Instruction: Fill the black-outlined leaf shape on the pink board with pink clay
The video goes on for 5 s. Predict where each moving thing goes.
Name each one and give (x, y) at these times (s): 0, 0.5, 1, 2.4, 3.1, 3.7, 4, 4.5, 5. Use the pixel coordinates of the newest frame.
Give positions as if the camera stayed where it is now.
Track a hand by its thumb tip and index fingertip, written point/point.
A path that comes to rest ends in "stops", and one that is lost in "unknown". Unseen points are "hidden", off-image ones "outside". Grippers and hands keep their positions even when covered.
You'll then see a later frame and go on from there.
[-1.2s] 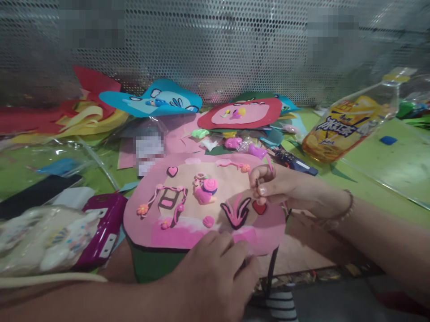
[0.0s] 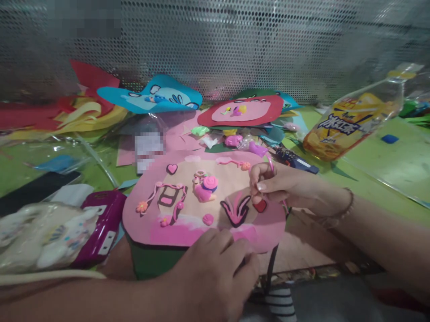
pink plastic sculpting tool: (271, 165) (273, 166) (273, 162) (271, 163) (263, 180) (252, 190) (252, 191) (252, 191) (249, 194)
left hand: (246, 285)/(253, 268) (247, 290)/(250, 274) (244, 294)/(241, 285) (247, 292)/(244, 282) (248, 293)/(249, 281) (246, 297)/(258, 270) (247, 298)/(257, 270) (244, 297)/(259, 263) (248, 284)/(256, 252)
right hand: (259, 189)/(259, 186) (252, 181)/(248, 188) (257, 183)/(258, 191) (251, 182)/(252, 183) (236, 200)/(236, 197) (234, 207)/(234, 207) stops

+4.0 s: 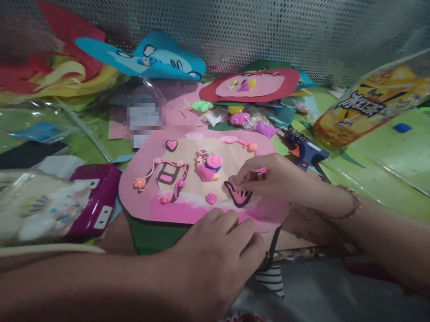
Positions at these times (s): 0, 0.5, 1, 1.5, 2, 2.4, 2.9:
pink plastic sculpting tool: (259, 172) (259, 172) (256, 175) (257, 173) (256, 174) (254, 175) (253, 181)
left hand: (248, 272)/(258, 248) (244, 270)/(261, 241) (250, 260)/(259, 232) (256, 265)/(251, 217) (255, 261)/(251, 215) (255, 260)/(252, 214) (255, 258)/(252, 211)
right hand: (240, 187)/(237, 189) (240, 188)/(237, 189) (239, 185)/(237, 190) (238, 181)/(233, 185) (244, 178)/(232, 182) (245, 176)/(234, 179) (245, 179)/(234, 184)

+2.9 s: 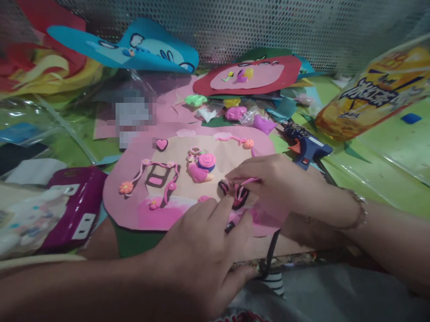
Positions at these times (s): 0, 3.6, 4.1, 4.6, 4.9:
pink plastic sculpting tool: (249, 182) (241, 180) stops
left hand: (250, 265)/(248, 214) (244, 258)/(243, 218) (248, 259)/(243, 222) stops
right hand: (240, 179)/(228, 184) (256, 187)/(236, 189) unknown

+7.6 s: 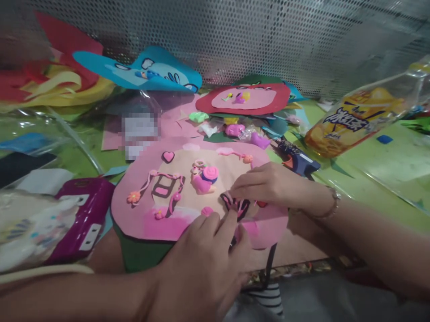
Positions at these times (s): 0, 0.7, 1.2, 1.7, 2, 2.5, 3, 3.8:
pink plastic sculpting tool: hidden hidden hidden hidden hidden hidden (301, 216) (279, 251)
small clear bag of dark clay: (233, 241) (234, 244) (233, 242) (231, 241) (231, 240) (230, 239) (230, 217) (235, 252)
left hand: (244, 270)/(246, 237) (247, 270)/(246, 240) (246, 268)/(248, 239) (244, 270)/(246, 237) (244, 272)/(245, 241) (243, 269)/(241, 251) (234, 227)/(242, 213) (240, 258)/(251, 247)
right hand: (244, 197)/(232, 197) (247, 192)/(234, 194) (257, 190)/(234, 192) (256, 191)/(231, 192) (257, 190)/(228, 194) (257, 191)/(227, 194) (274, 206)/(248, 220) (248, 239)/(239, 236)

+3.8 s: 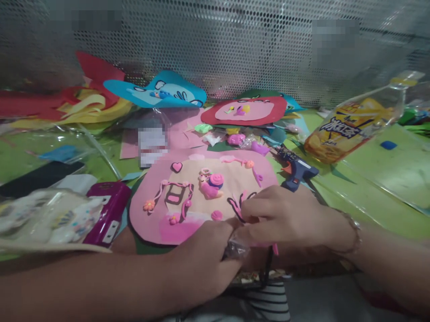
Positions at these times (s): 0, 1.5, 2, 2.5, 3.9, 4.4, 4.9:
pink plastic sculpting tool: (274, 247) (286, 266) (283, 257) (288, 245) (278, 215) (266, 221) (270, 221)
small clear bag of dark clay: (235, 249) (241, 266) (244, 269) (245, 257) (239, 236) (238, 237) (235, 233)
left hand: (240, 256)/(250, 246) (251, 270)/(251, 261) (258, 279)/(247, 281) (256, 261)/(246, 267) (257, 237)/(256, 228) (256, 240)/(254, 235) (257, 239)/(254, 224)
right hand: (246, 235)/(238, 234) (248, 260)/(241, 262) (255, 265)/(247, 272) (255, 258)/(255, 262) (252, 236)/(249, 230) (251, 233)/(242, 235) (252, 234)/(234, 232)

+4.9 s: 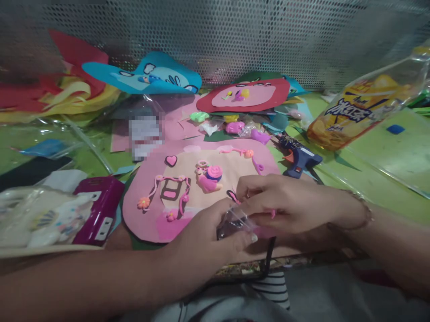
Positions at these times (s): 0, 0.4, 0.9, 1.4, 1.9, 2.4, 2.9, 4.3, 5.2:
pink plastic sculpting tool: (272, 214) (272, 215) (284, 207) (277, 205) (301, 218) (287, 204) (291, 212) (288, 161) (278, 147)
small clear bag of dark clay: (235, 226) (235, 225) (242, 230) (244, 239) (248, 244) (245, 235) (243, 231) (239, 236) (257, 283)
left hand: (258, 232)/(255, 217) (256, 227)/(248, 228) (252, 213)/(239, 242) (259, 233)/(243, 249) (260, 234)/(248, 262) (258, 226)/(247, 246) (260, 225)/(255, 221) (250, 225)/(240, 241) (246, 269)/(258, 263)
right hand: (252, 227)/(234, 225) (245, 223)/(238, 225) (249, 215)/(240, 224) (247, 232)/(242, 231) (256, 229)/(252, 229) (253, 218)/(246, 217) (256, 223)/(256, 228) (251, 177)/(241, 172) (245, 166)/(241, 166)

